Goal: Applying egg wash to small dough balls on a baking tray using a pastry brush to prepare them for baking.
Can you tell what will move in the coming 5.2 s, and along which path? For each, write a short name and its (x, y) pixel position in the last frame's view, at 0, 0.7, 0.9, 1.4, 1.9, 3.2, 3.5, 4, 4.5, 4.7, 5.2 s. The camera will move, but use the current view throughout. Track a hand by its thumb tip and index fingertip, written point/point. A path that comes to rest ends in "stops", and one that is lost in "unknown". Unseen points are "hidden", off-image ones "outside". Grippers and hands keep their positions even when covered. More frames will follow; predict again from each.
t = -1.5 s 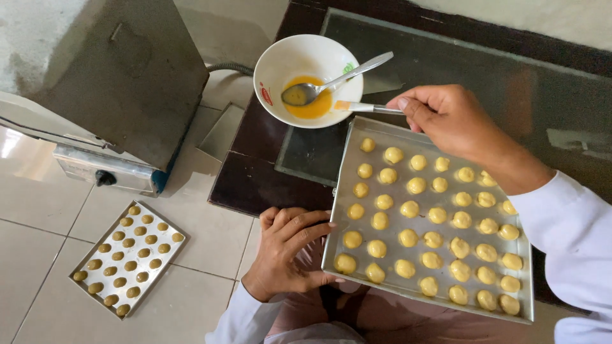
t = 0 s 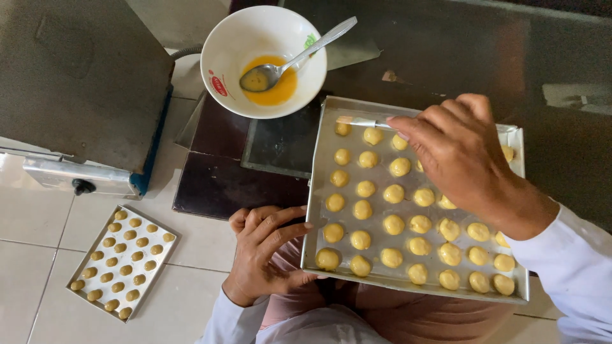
small pastry brush with clear handle: (381, 124) (380, 146) (384, 138) (380, 135) (385, 153) (376, 162) (391, 175) (385, 181) (310, 88) (320, 91) (374, 131)
left hand: (323, 276)/(311, 227) (323, 278)/(310, 229) (323, 277)/(308, 233) (321, 277)/(309, 230) (322, 278)/(309, 230) (322, 277)/(310, 231) (322, 278)/(311, 230) (324, 277)/(312, 230) (326, 294)/(312, 232) (307, 304)/(296, 246) outside
right hand: (413, 134)/(392, 123) (416, 156)/(392, 147) (416, 145)/(392, 141) (413, 139)/(388, 137) (409, 168)/(401, 150) (399, 172)/(390, 159) (427, 186)/(406, 175) (414, 198)/(401, 182) (331, 85)/(319, 82) (335, 84)/(332, 83) (411, 133)/(394, 134)

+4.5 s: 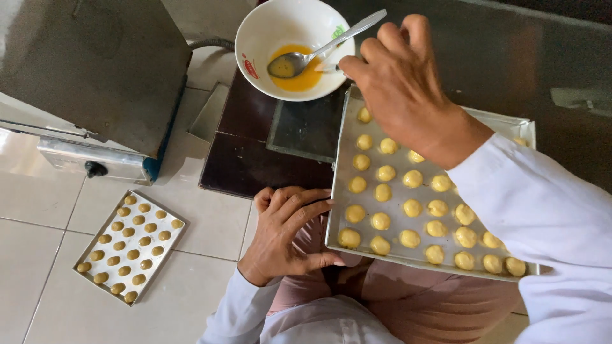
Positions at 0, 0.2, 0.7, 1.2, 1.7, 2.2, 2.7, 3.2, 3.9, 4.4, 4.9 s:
small pastry brush with clear handle: (341, 67) (350, 70) (400, 112) (400, 180) (403, 173) (402, 186) (397, 189) (400, 189) (411, 196) (395, 214) (355, 57)
left hand: (347, 265)/(336, 205) (330, 271)/(322, 216) outside outside outside (251, 266)/(248, 250) (234, 342)/(248, 343) (256, 265)/(261, 261) (317, 248)/(314, 231) (336, 251)/(336, 213) (338, 250)/(338, 211)
right hand: (362, 64)/(350, 62) (366, 64)/(363, 63) (438, 113)/(420, 115) (433, 194)/(416, 184) (435, 178)/(416, 175) (424, 202)/(417, 189) (427, 194)/(411, 189) (429, 200)/(416, 188) (448, 214)/(430, 202) (420, 239)/(408, 217) (367, 58)/(359, 50)

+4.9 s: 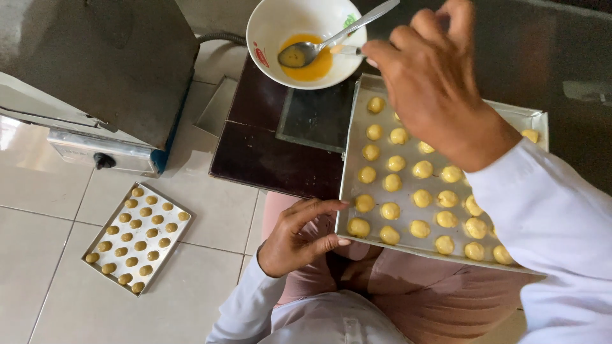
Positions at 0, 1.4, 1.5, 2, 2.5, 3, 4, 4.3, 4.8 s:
small pastry brush with clear handle: (361, 52) (421, 224) (405, 224) (402, 235) (414, 236) (414, 241) (407, 255) (423, 258) (429, 254)
left hand: (344, 245)/(344, 206) (344, 249)/(330, 198) (343, 253)/(327, 202) (306, 226)/(293, 211) (314, 224)/(282, 197) stops
right hand: (374, 53)/(365, 44) (449, 251)/(443, 234) (426, 243)/(420, 228) (427, 257)/(418, 237) (448, 261)/(434, 245) (437, 265)/(432, 246) (443, 275)/(429, 257) (457, 276)/(445, 265) (466, 268)/(447, 257)

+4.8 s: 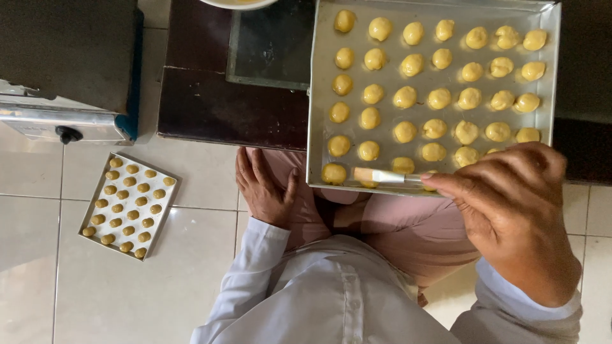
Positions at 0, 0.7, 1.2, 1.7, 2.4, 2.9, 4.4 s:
small pastry brush with clear handle: (409, 179) (449, 179) (432, 197) (427, 171) (420, 159) (460, 136) (427, 10)
left hand: (296, 171)/(255, 149) (297, 172)/(258, 152) (298, 173)/(258, 151) (297, 171)/(258, 150) (297, 171)/(257, 148) (299, 168)/(256, 140) (296, 158)/(254, 134)
right hand: (451, 187)/(429, 179) (491, 190)/(482, 177) (472, 225)/(462, 195) (469, 194)/(454, 175) (453, 181)/(445, 159) (507, 169)/(498, 145) (463, 27)/(447, 12)

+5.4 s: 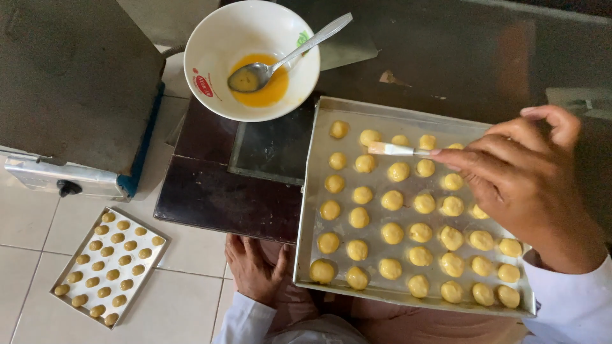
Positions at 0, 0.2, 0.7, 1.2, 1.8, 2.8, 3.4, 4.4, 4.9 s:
small pastry brush with clear handle: (418, 153) (409, 143) (419, 136) (436, 150) (344, 86) (407, 167) (402, 179) (406, 205) (395, 228)
right hand: (467, 159)/(440, 154) (456, 142)/(429, 147) (452, 144)/(441, 136) (477, 159)/(465, 154) (369, 83)/(360, 83) (448, 181)/(433, 163) (444, 187)/(421, 181) (434, 222)/(423, 213) (423, 245)/(412, 235)

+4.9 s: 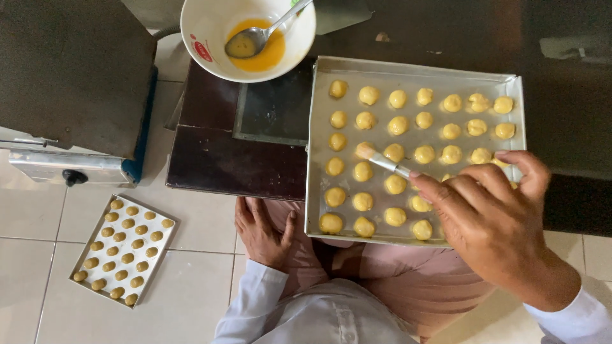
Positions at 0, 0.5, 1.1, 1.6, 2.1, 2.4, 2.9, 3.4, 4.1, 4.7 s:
small pastry brush with clear handle: (401, 170) (406, 170) (401, 163) (396, 191) (409, 204) (412, 185) (408, 194) (408, 221) (414, 216) (413, 223)
right hand: (428, 184)/(417, 174) (436, 185)/(426, 171) (433, 177)/(424, 162) (437, 209)/(417, 197) (442, 230)/(432, 209) (447, 204)/(437, 188) (442, 213)/(430, 206) (441, 247)/(433, 229) (450, 229)/(440, 219) (446, 243)/(439, 225)

